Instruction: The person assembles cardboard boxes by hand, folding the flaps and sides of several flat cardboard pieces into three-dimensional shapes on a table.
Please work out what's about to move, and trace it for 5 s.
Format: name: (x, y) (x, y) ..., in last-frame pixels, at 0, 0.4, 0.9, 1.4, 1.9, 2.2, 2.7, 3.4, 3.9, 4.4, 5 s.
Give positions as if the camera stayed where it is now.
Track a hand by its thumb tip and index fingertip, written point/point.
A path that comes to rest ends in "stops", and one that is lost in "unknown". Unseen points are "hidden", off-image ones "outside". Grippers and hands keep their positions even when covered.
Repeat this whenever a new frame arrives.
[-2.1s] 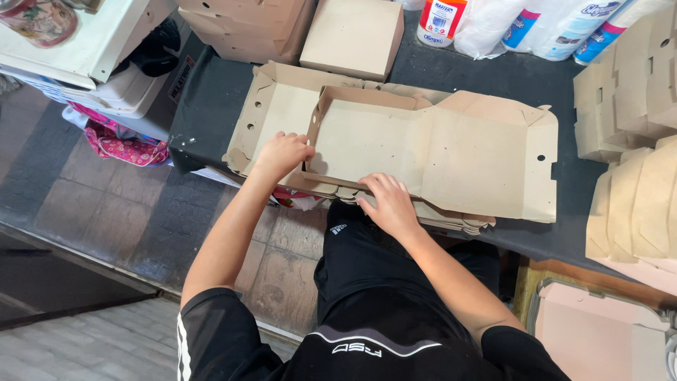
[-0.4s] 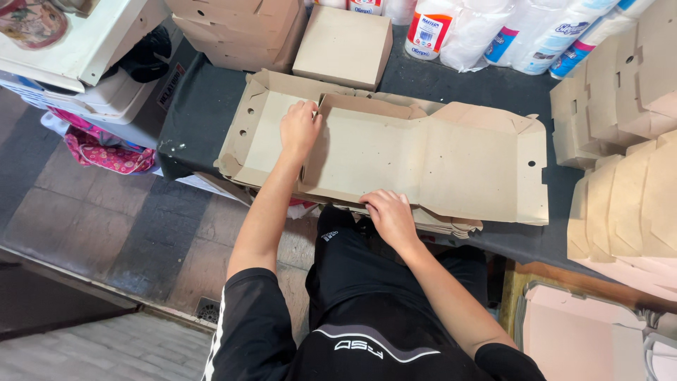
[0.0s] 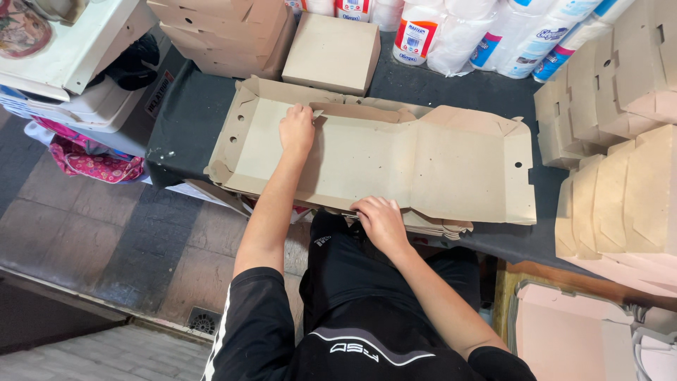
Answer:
unfolded brown cardboard box: (408, 164) (407, 164) (408, 165) (405, 161) (402, 158) (396, 160) (398, 154) (377, 148) (347, 151) stops
left hand: (309, 122)/(308, 120) (309, 122)/(307, 112) (306, 131)/(293, 113) (289, 144)/(291, 144) (283, 187)/(296, 178) (334, 197)/(333, 196) (330, 194)/(330, 189) (293, 182)/(297, 176) (251, 193)/(248, 189) (341, 193)/(338, 179) (316, 179)/(318, 174)
right hand: (358, 214)/(352, 210) (358, 216)/(352, 211) (355, 220)/(351, 214) (356, 225)/(353, 215) (357, 217)/(356, 209) (346, 229)/(344, 222) (420, 229)/(448, 203) (414, 225)/(421, 210) (370, 236)/(379, 205) (376, 237)/(385, 203) (372, 228)/(381, 193)

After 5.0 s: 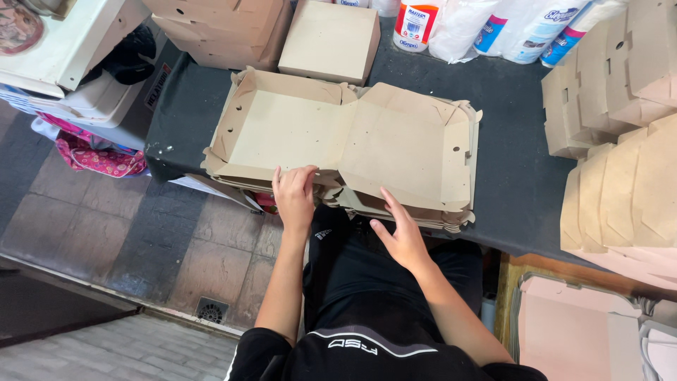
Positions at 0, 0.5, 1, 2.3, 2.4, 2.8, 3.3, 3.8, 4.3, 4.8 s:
brown cardboard clamshell box: (656, 188) (656, 188) (656, 188) (656, 188) (656, 188) (656, 188) outside outside (624, 159) (480, 174)
left hand: (314, 173)/(317, 168) (321, 192)/(322, 189) (335, 192)/(329, 192) (478, 258)/(484, 251) (482, 264)/(488, 256) (487, 276)/(493, 275) (474, 273)/(480, 274) (471, 268)/(478, 270) (463, 260)/(471, 259) (457, 234)/(464, 219)
right hand: (371, 223)/(380, 188) (376, 229)/(376, 206) (376, 237)/(379, 207) (633, 245)/(666, 243) (644, 242)/outside (637, 235)/outside (637, 226)/outside (633, 239)/outside (567, 239)/(648, 234) (477, 232)/(525, 205)

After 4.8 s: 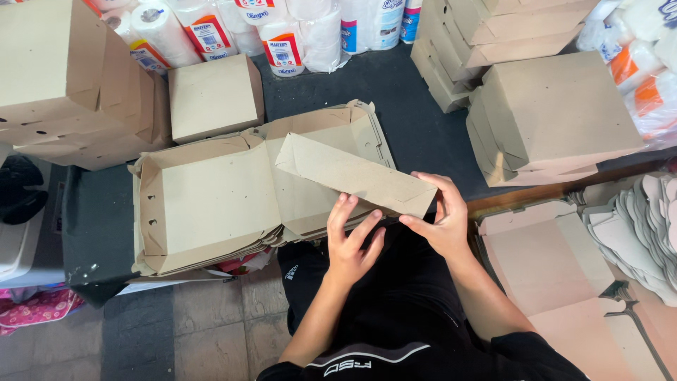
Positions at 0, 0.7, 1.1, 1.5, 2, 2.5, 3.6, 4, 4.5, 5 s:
brown cardboard clamshell box: (357, 176) (353, 155) (357, 153) (355, 155) (349, 160) (323, 156) (340, 147) (336, 148) (298, 166) (297, 172)
left hand: (381, 227)/(377, 213) (388, 201)/(383, 173) (386, 195)/(390, 173) (399, 198)/(390, 175) (389, 211)/(364, 193) (341, 208)/(340, 188) (346, 215)/(295, 196) (313, 214)/(292, 192) (303, 222)/(306, 221) (388, 237)/(389, 230)
right hand: (396, 217)/(422, 176) (397, 184)/(405, 150) (403, 180)/(411, 146) (400, 184)/(408, 147) (413, 169)/(419, 135) (375, 200)/(396, 149) (381, 188)/(400, 155) (400, 182)/(409, 156) (409, 184)/(409, 162) (405, 200)/(406, 169)

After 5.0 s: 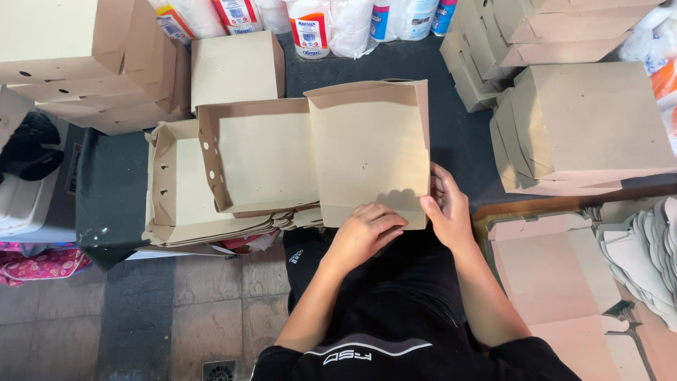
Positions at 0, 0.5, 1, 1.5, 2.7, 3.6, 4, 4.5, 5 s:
brown cardboard clamshell box: (319, 155) (316, 161) (311, 173) (311, 174) (311, 164) (347, 142) (356, 142) (389, 168) (387, 171)
left hand: (404, 230)/(406, 222) (408, 224)/(409, 218) (378, 168)/(378, 151) (383, 141)/(390, 140) (355, 159)/(353, 149) (311, 195)/(318, 189) (333, 196)/(335, 195) (369, 213)/(376, 212) (369, 218)/(370, 220)
right hand: (425, 194)/(429, 163) (423, 207)/(431, 169) (423, 224)/(427, 182) (418, 238)/(421, 193) (442, 205)/(434, 181) (475, 175)/(466, 167) (493, 183)/(457, 169) (392, 214)/(396, 191) (380, 219)/(392, 198)

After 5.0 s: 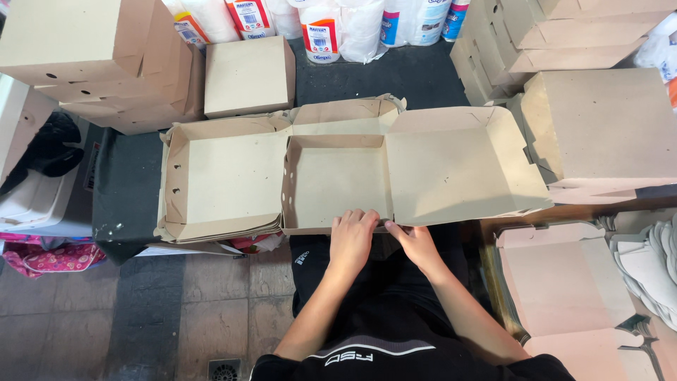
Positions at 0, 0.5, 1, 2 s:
left hand: (375, 221)/(375, 223) (378, 215)/(373, 216) (366, 164)/(363, 142) (357, 155)/(358, 151)
right hand: (385, 223)/(398, 202) (386, 222)/(392, 204) (391, 234)/(400, 217) (390, 234)/(396, 219)

